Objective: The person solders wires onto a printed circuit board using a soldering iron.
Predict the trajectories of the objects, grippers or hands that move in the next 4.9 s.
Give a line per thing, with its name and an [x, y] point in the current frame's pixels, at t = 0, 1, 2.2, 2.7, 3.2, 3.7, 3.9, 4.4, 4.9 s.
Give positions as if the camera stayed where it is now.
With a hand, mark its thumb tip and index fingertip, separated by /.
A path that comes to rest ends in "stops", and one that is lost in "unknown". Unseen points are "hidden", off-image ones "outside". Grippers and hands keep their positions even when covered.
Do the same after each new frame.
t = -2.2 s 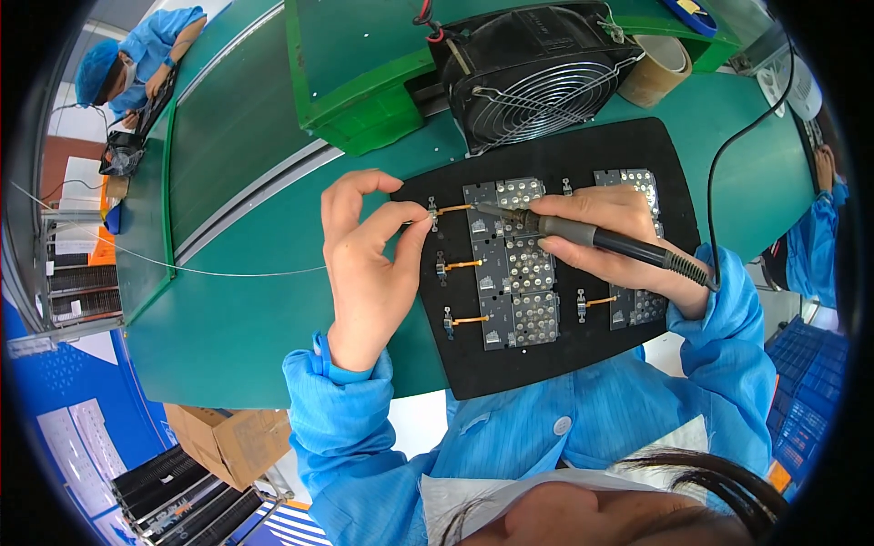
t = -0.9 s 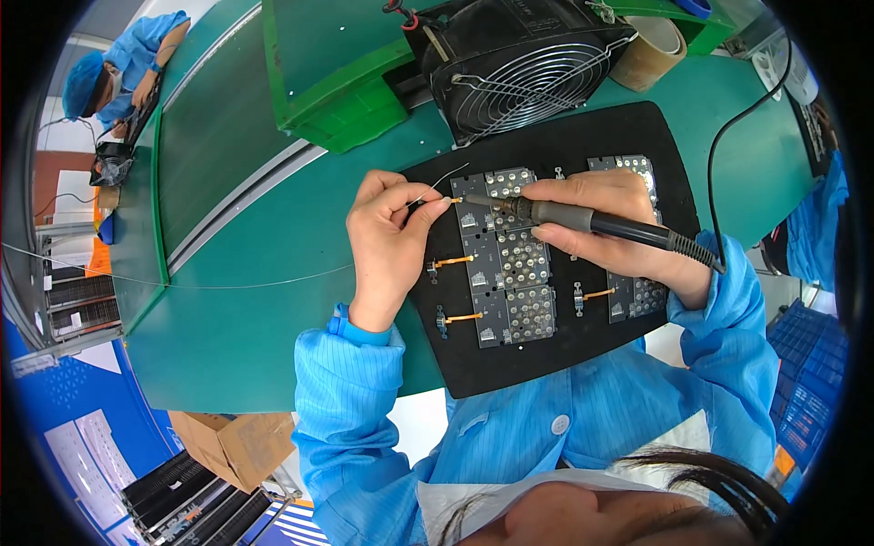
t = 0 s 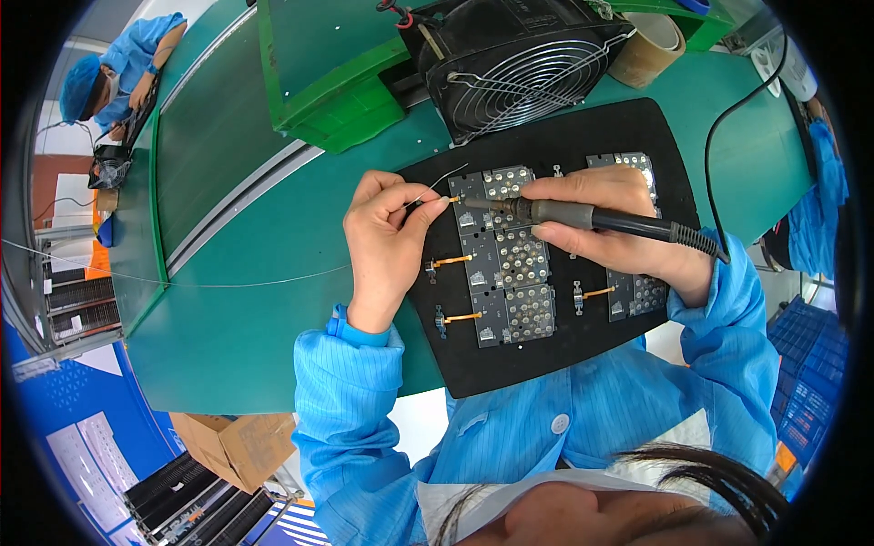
soldering iron: hidden [746, 195] [591, 288] [594, 284] [595, 283] [597, 282] stops
thin silver solder wire: [225, 285] [201, 330] [249, 347] [248, 331] [250, 308] stops
left hand: [438, 203]/[432, 196] [380, 228]/[373, 227] [419, 283]/[417, 280] [434, 266]/[429, 260] [449, 252]/[443, 244] stops

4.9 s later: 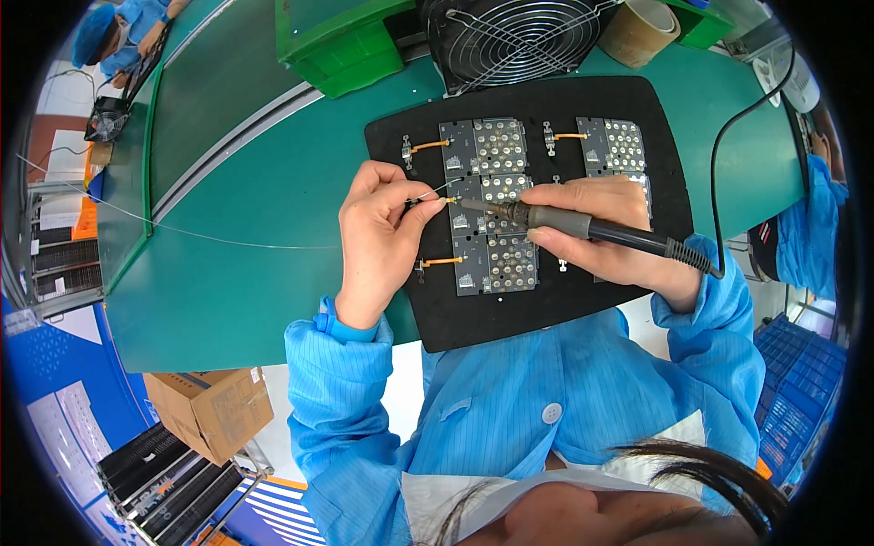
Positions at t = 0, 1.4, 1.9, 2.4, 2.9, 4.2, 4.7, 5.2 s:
soldering iron: [587, 227] [633, 258] [585, 280] [590, 278] [593, 279] [594, 270] [590, 274] [591, 276]
thin silver solder wire: [232, 243] [213, 317] [235, 312] [240, 285] [244, 252] [241, 256] [235, 263] [234, 262]
left hand: [436, 204]/[430, 195] [397, 285]/[394, 283] [414, 282]/[410, 281] [429, 266]/[425, 261] [445, 255]/[442, 247] [443, 256]/[438, 248] stops
right hand: [536, 238]/[528, 197] [588, 253]/[583, 210] [542, 287]/[531, 251] [544, 284]/[534, 250] [546, 284]/[535, 253] [547, 282]/[538, 244] [545, 288]/[535, 248] [544, 291]/[534, 251]

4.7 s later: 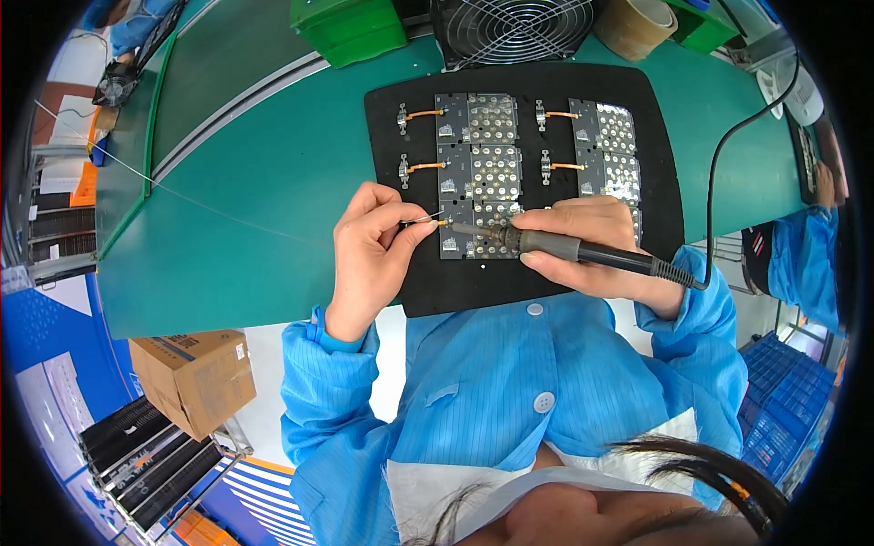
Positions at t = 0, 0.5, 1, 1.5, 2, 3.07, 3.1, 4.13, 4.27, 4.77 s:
soldering iron: [575, 248] [575, 251] [595, 249] [732, 104] [598, 262] [577, 256] stops
thin silver solder wire: [225, 217] [225, 216] [204, 204] [162, 239] [216, 206] [236, 203] [237, 204] [231, 207] [232, 201] [211, 202]
left hand: [426, 226]/[421, 218] [423, 227]/[420, 218] [411, 227]/[407, 218] [360, 227]/[353, 225] [394, 240]/[391, 235] [421, 223]/[414, 219] [423, 224]/[414, 218] [432, 224]/[428, 215] [431, 224]/[428, 215] [421, 228]/[422, 216]
right hand: [528, 261]/[520, 219] [527, 262]/[518, 221] [542, 255]/[540, 209] [709, 88]/[720, 67] [555, 258]/[549, 215] [533, 260]/[523, 224] [533, 260]/[523, 224] [532, 259]/[523, 220] [533, 260]/[524, 220] [534, 262]/[530, 221]

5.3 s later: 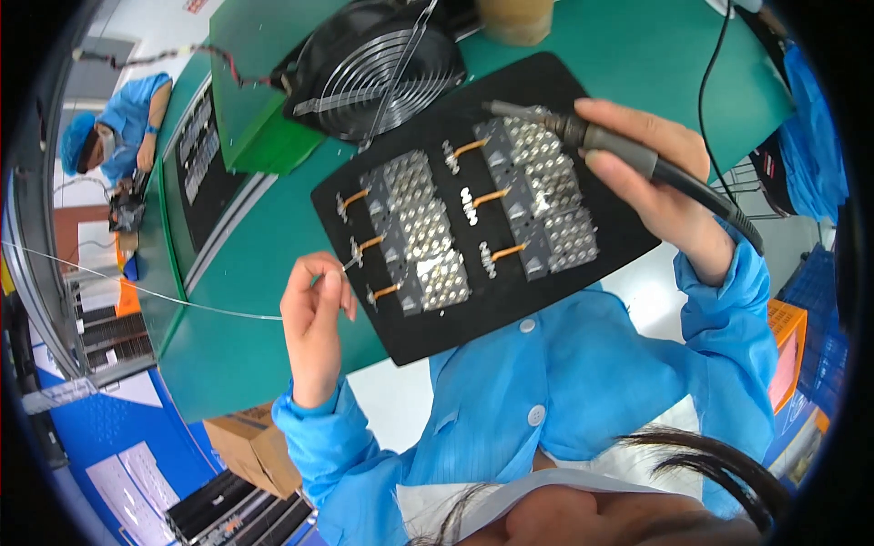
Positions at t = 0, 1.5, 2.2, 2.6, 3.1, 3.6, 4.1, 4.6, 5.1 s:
soldering iron: [642, 160] [608, 147] [605, 153] [602, 151] [604, 151] [605, 148] [607, 148] [628, 116] [649, 83]
thin silver solder wire: [184, 303] [254, 229] [251, 218] [253, 208] [274, 181] stops
left hand: [330, 270]/[338, 272] [422, 203]/[423, 193] [432, 190]/[435, 178] [439, 170]/[436, 163] [462, 162]/[461, 151] [464, 159]/[462, 151] [466, 161]/[464, 150] [465, 158]/[464, 150] [454, 161]/[452, 149]
right hand: [589, 162]/[581, 109] [560, 167]/[550, 126] stops

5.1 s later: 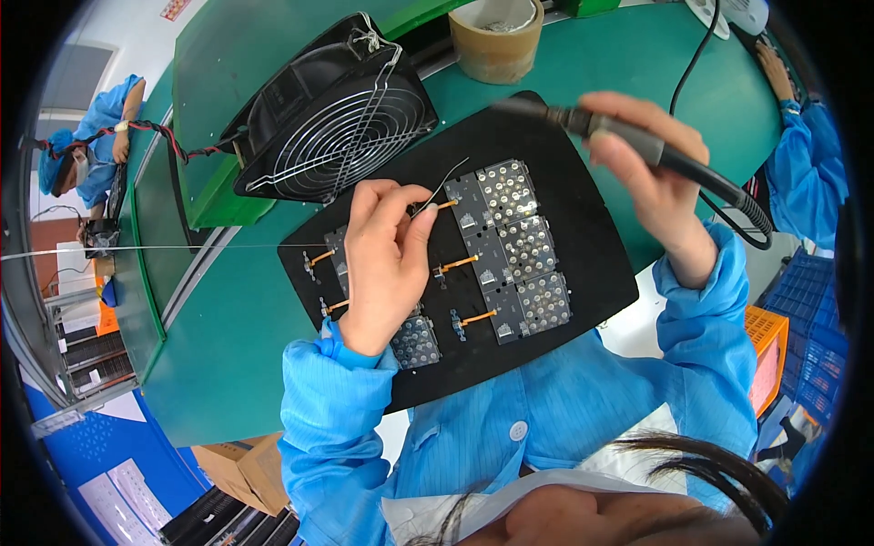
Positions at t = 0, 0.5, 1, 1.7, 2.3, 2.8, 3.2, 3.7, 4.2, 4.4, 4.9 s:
soldering iron: [647, 146] [654, 163] [622, 274] [614, 274] [616, 268] [618, 265] [620, 264] [621, 264] [622, 265] [621, 266] [634, 258]
thin silver solder wire: [239, 246] [244, 283] [256, 304] [252, 289] [264, 272] stops
left hand: [427, 215]/[424, 203] [416, 284]/[416, 277] [433, 299]/[432, 294] [448, 280]/[448, 276] [459, 260]/[457, 250] stops
right hand: [589, 143]/[586, 105] [596, 154]/[600, 112] [567, 282]/[568, 252] [558, 279]/[558, 250] [559, 278]/[558, 247] [564, 278]/[560, 240] [564, 277]/[562, 240] [564, 277]/[562, 244] [563, 280]/[562, 244] [565, 279]/[561, 245] [579, 270]/[576, 232]

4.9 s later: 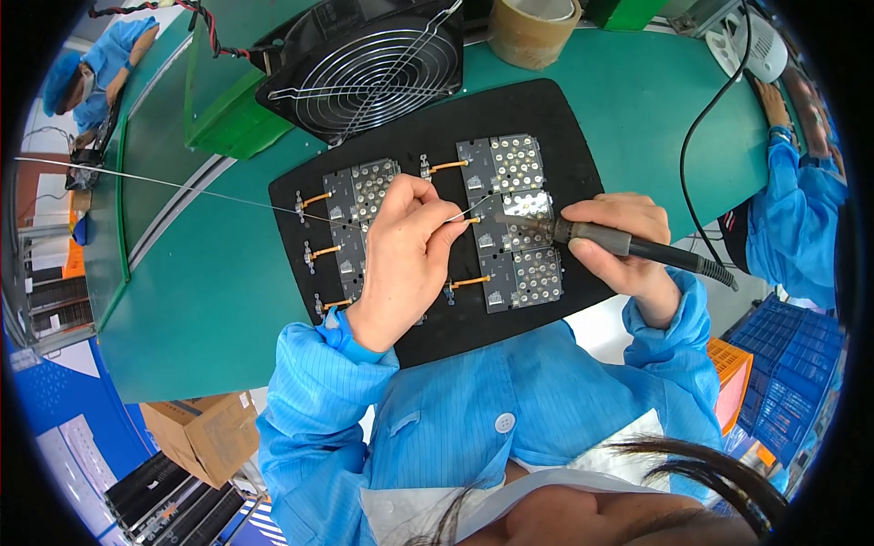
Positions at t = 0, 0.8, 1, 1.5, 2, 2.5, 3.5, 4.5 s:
soldering iron: [625, 243] [653, 176] [626, 303] [611, 318] stops
thin silver solder wire: [246, 202] [242, 278] [244, 280] [245, 268] [250, 246] [258, 233] [253, 243] [254, 248]
left hand: [454, 227]/[453, 217] [425, 291]/[425, 283] [440, 299]/[443, 293] [447, 296]/[450, 289] [461, 285]/[464, 279] [463, 282]/[464, 274] stops
right hand: [571, 248]/[572, 212] [602, 153]/[613, 114] [573, 295]/[575, 257] [563, 314]/[563, 285] [564, 314]/[564, 285] [564, 312]/[564, 282] [566, 313]/[566, 277] [565, 314]/[565, 285]

